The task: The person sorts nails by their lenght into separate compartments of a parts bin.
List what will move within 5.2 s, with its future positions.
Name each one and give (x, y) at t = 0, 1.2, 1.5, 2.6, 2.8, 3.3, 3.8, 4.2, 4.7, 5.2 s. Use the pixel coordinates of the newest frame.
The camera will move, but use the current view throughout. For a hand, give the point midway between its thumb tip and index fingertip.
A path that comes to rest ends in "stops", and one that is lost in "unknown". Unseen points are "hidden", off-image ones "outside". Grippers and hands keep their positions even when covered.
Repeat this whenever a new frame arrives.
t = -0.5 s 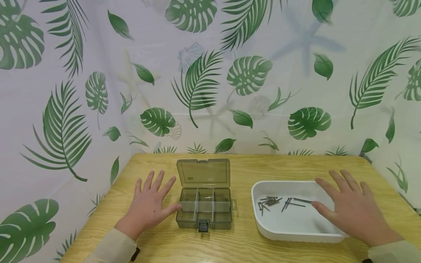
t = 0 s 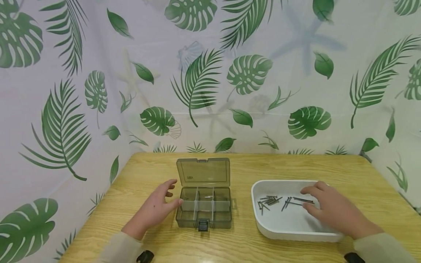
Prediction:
long steel nail: (295, 204) (295, 207) (294, 210) (254, 203) (239, 205) (229, 211) (220, 217) stops
right hand: (300, 195) (298, 206) (301, 206) (266, 203) (253, 203) (233, 204) (252, 196) (280, 194) (297, 199) (301, 204)

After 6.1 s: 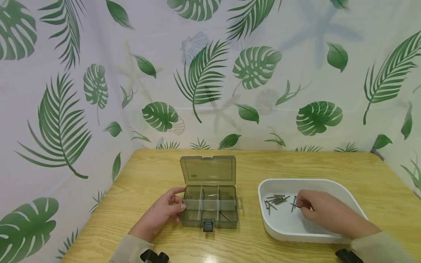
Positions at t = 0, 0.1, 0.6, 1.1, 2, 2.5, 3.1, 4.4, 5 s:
long steel nail: (295, 205) (289, 202) (251, 202) (229, 204) (224, 215) stops
long steel nail: (317, 210) (317, 210) (317, 210) (317, 210) hidden hidden (311, 213) (291, 201) (251, 196)
right hand: (298, 202) (291, 200) (254, 196) (235, 197) (261, 194) (299, 199) (307, 209) (289, 194) (254, 186)

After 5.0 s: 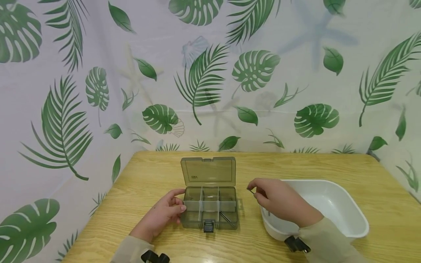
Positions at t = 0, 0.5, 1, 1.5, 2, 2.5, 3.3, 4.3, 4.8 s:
long steel nail: (253, 192) (232, 193) hidden hidden hidden hidden hidden hidden hidden
steel nail: (296, 203) (296, 203) (296, 203) (296, 203) (296, 203) (296, 203) (301, 216) (289, 201) (258, 194)
right hand: (254, 187) (236, 186) (234, 185) (249, 186) (275, 192) (298, 200) (302, 207) (289, 196) (260, 188)

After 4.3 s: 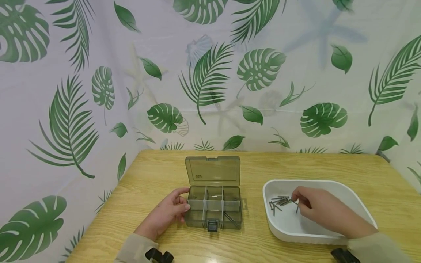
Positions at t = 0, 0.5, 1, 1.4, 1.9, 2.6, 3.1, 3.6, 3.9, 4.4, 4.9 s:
steel nail: (295, 202) (263, 195) (238, 190) hidden hidden hidden hidden hidden hidden hidden hidden
long steel nail: (297, 208) (297, 208) (297, 208) (297, 208) (297, 208) (297, 208) (297, 208) (298, 206) (303, 209) (308, 213) (303, 216)
right hand: (294, 197) (265, 189) (244, 185) (238, 184) (247, 186) (271, 191) (294, 197) (295, 203) (299, 206) (310, 209) (308, 211)

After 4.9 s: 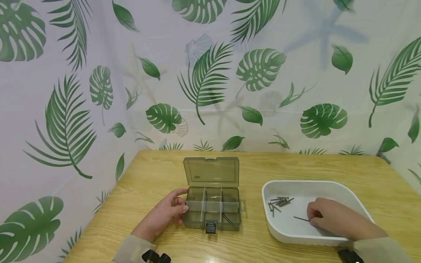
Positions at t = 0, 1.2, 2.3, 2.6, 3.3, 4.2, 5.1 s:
long steel nail: (302, 218) (272, 202) (232, 209) (231, 219) stops
steel nail: hidden hidden hidden hidden hidden (285, 204) (292, 211)
right hand: (308, 213) (276, 198) (237, 201) (243, 199) (279, 195) (293, 203) (298, 208)

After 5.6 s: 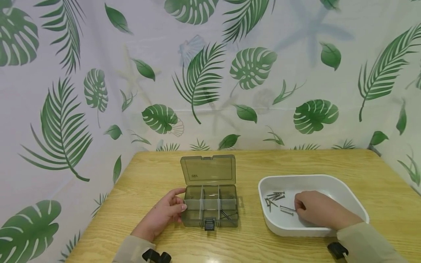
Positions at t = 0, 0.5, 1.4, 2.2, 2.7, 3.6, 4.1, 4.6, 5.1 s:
steel nail: (288, 208) (283, 202) (240, 190) (228, 196) stops
short steel nail: hidden hidden hidden hidden hidden (281, 200) (279, 199) (278, 205) (278, 209)
right hand: (297, 204) (287, 196) (249, 187) (249, 186) (264, 188) (282, 196) (282, 199) (285, 204) (287, 205)

